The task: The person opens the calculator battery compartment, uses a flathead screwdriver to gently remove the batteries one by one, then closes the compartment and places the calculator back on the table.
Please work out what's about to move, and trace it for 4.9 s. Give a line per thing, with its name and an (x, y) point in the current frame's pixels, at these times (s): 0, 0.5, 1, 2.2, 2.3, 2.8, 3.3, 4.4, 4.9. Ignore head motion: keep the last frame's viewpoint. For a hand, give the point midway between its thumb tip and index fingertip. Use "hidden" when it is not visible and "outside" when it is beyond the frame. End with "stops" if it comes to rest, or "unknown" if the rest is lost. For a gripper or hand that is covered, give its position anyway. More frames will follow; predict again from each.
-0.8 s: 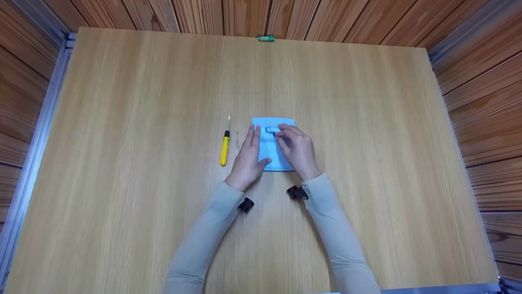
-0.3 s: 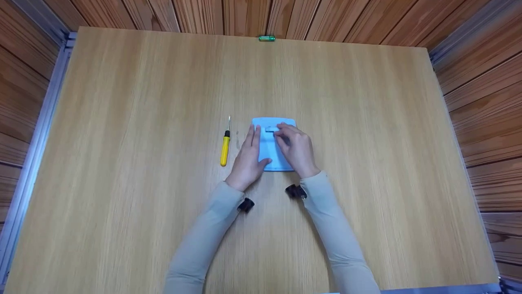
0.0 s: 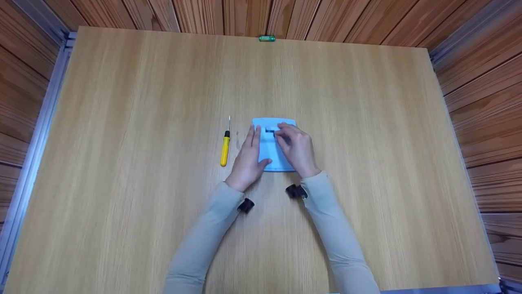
right hand: (280, 135) (277, 135) (279, 136) (279, 137) (279, 137) (281, 137) (285, 139) (275, 143) (274, 144)

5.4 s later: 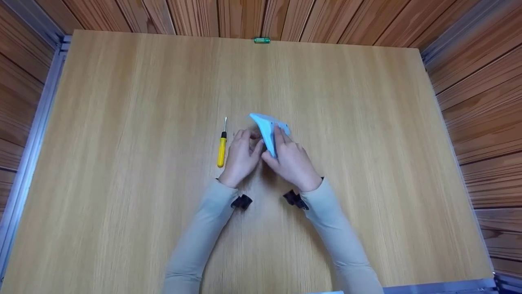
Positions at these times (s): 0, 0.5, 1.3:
right hand: (274, 138) (290, 129) (298, 130)

